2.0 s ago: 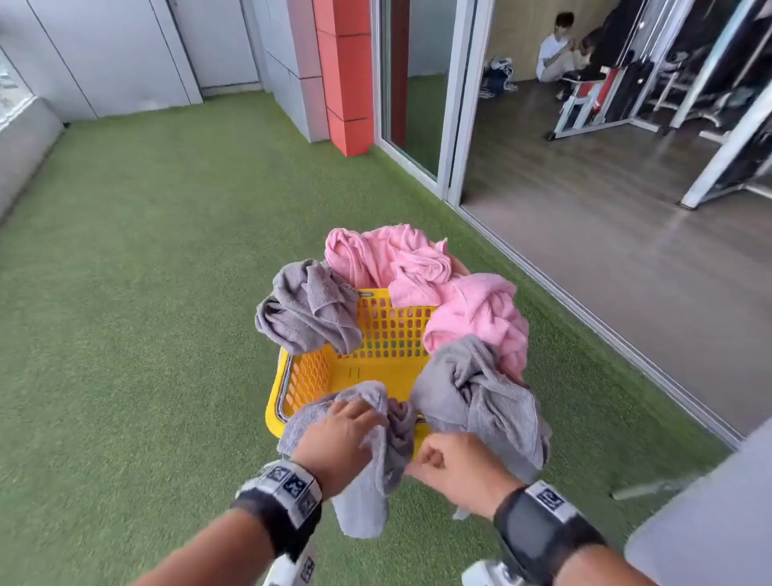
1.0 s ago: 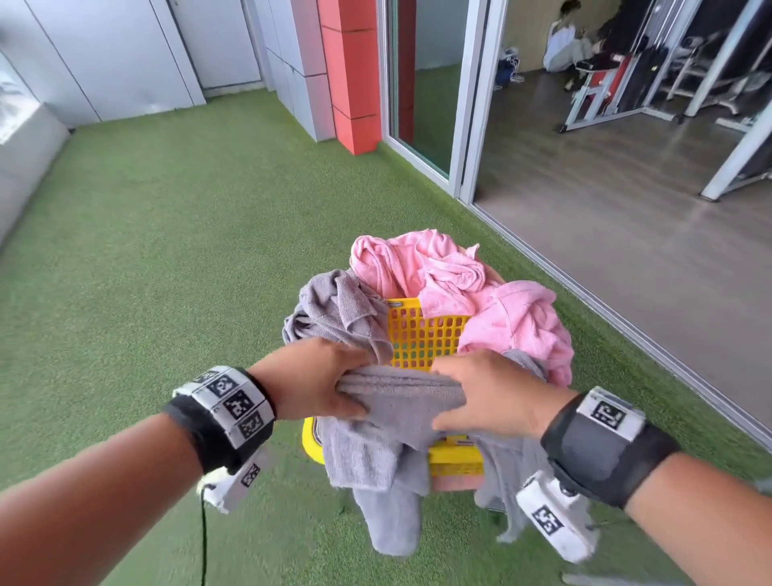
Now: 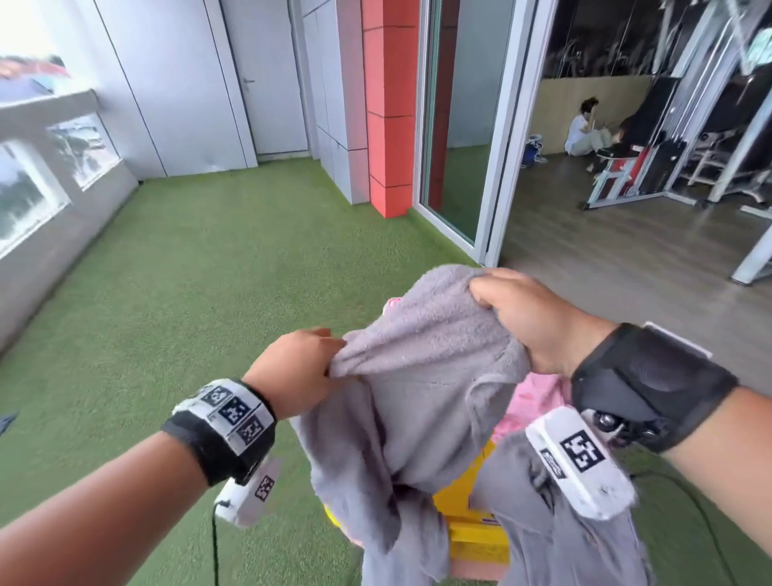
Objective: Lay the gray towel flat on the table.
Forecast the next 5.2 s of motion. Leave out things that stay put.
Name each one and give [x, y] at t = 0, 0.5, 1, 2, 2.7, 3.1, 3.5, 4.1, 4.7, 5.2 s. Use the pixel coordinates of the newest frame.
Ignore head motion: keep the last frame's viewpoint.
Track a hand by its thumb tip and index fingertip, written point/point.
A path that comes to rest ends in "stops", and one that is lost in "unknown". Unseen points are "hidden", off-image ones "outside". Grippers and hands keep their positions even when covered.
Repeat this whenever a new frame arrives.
gray towel: [404, 405] [405, 407] [449, 439] outside outside outside outside outside outside outside
left hand: [338, 377]/[341, 367] [346, 371]/[327, 338] [331, 302]/[344, 314] outside outside outside outside outside outside outside
right hand: [473, 306]/[491, 300] [502, 339]/[515, 339] [493, 371]/[498, 334] outside outside outside outside outside outside outside

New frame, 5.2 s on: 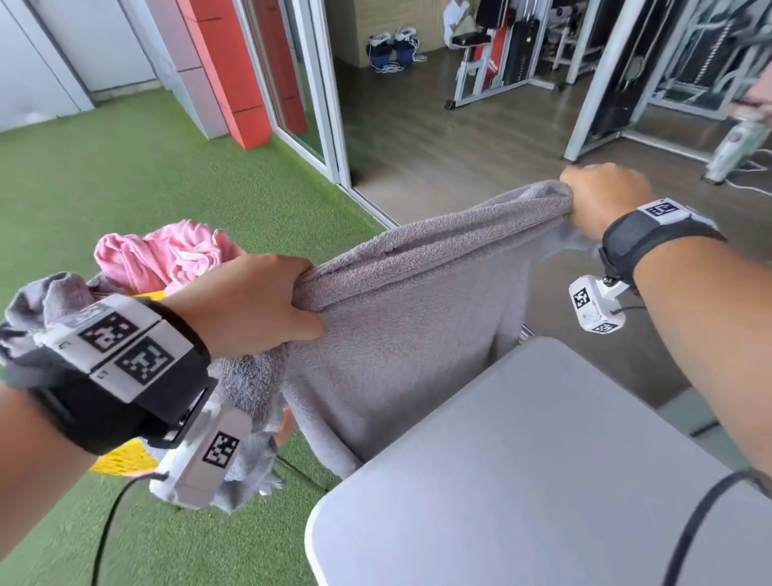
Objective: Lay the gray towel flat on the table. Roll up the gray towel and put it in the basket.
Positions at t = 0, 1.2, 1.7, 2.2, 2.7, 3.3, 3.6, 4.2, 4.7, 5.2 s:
gray towel: [404, 320] [504, 482] [548, 555] [594, 583] outside outside outside outside outside outside
left hand: [322, 318]/[311, 304] outside unknown
right hand: [585, 212]/[575, 196] outside outside unknown

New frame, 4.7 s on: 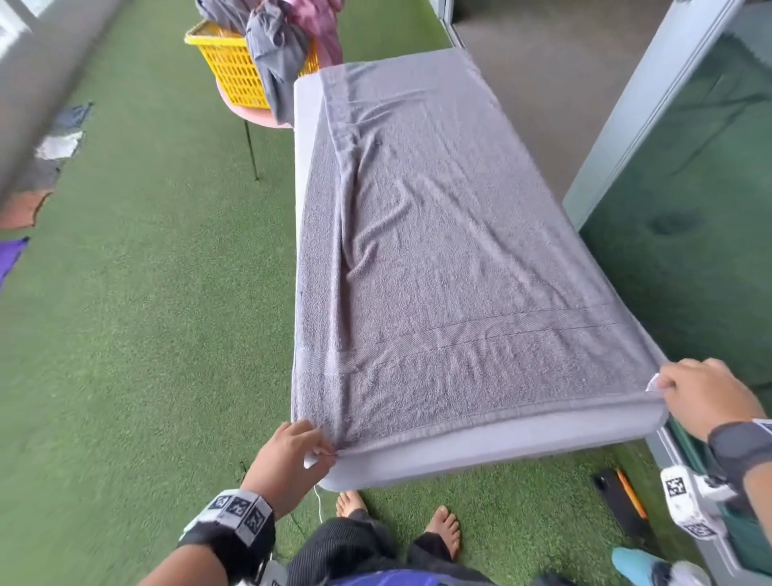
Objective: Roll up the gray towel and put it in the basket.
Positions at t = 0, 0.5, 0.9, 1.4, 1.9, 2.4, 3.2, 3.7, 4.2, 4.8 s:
gray towel: [434, 254] [455, 252] [455, 252] [455, 252] [456, 217] [435, 195] [414, 160] [398, 140] [395, 135] [402, 154]
left hand: [333, 460]/[333, 461] [296, 322]/[298, 324] [285, 244]/[290, 243] [292, 168]/[304, 150] [320, 121]/[329, 114] [283, 117]/[288, 118] [309, 81]/[310, 81] [301, 66]/[298, 69] [277, 79]/[278, 76] [426, 54]/[432, 60]
right hand: [680, 390]/[661, 397] [452, 314]/[449, 324] [347, 267]/[345, 271] [305, 206]/[323, 199] [310, 174]/[316, 174] [294, 162]/[294, 163] [294, 100]/[299, 103] [322, 90]/[320, 91] [331, 94]/[332, 97] [465, 116]/[468, 126]

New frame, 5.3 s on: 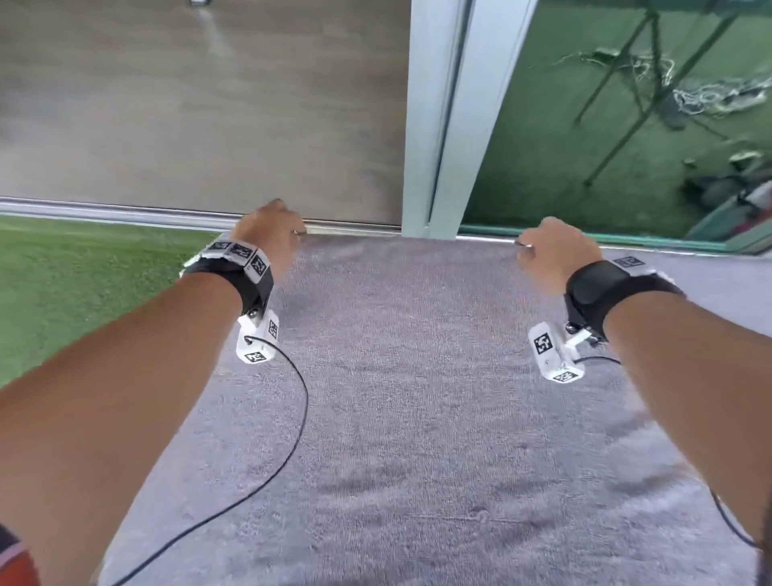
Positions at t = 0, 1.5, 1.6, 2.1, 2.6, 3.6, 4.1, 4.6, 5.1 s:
gray towel: [458, 417] [488, 312] [488, 312] [488, 312] [488, 312] [488, 312] outside outside outside

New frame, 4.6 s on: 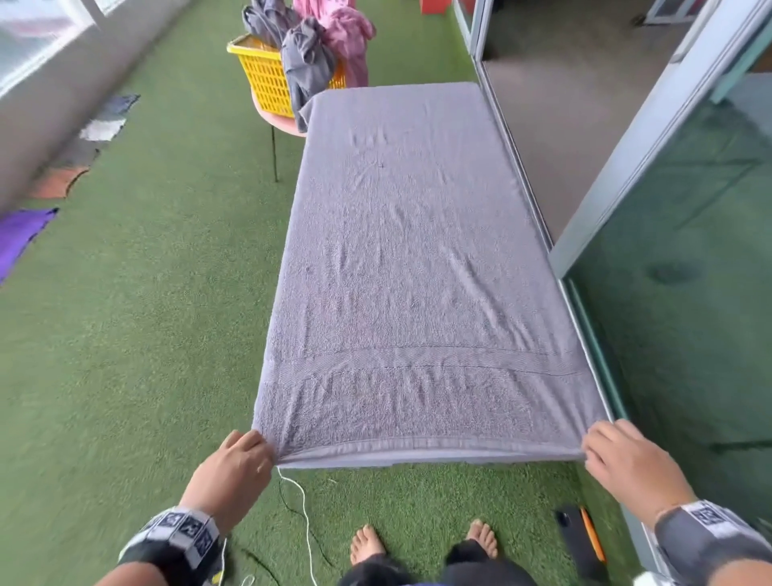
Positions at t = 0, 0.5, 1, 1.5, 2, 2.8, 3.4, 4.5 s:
gray towel: [410, 260] [415, 251] stops
left hand: [267, 478]/[272, 466] [262, 443]/[269, 442] [263, 446]/[268, 436] [256, 451]/[265, 433] [273, 466]/[280, 449] [274, 439]/[288, 418] [281, 432]/[280, 427] [284, 441]/[283, 434]
right hand: [598, 484]/[596, 474] [587, 421]/[571, 416] [592, 428]/[588, 428] [604, 413]/[602, 412] [585, 440]/[571, 426] [590, 418]/[576, 411] [582, 413]/[579, 419] [573, 406]/[569, 407]

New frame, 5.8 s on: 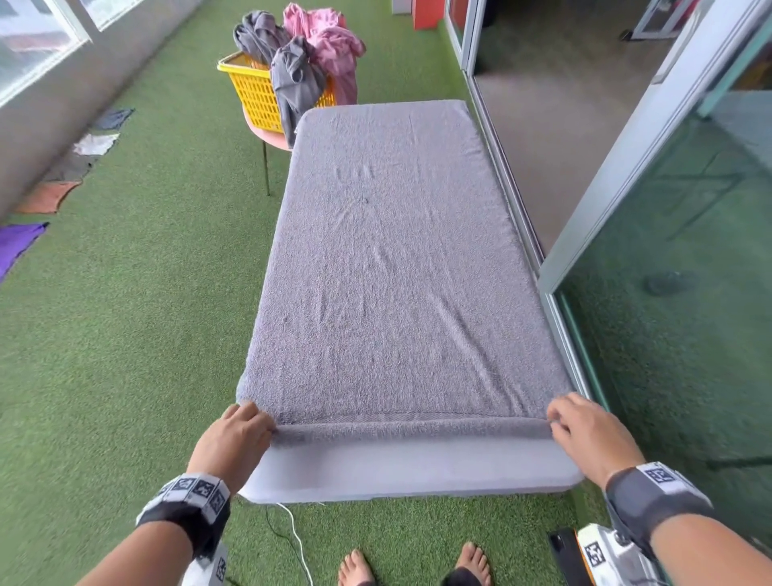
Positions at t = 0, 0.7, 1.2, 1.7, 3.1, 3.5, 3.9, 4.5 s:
left hand: [267, 448]/[269, 440] [271, 457]/[268, 456] [268, 462]/[279, 435] [271, 457]/[269, 456] [272, 433]/[276, 427] [272, 457]/[278, 437] [276, 443]/[270, 449] [272, 463]/[281, 430]
right hand: [557, 426]/[554, 426] [559, 441]/[555, 445] [565, 435]/[549, 429] [554, 431]/[552, 443] [554, 418]/[553, 418] [558, 440]/[545, 420] [550, 430]/[552, 442] [553, 446]/[547, 433]

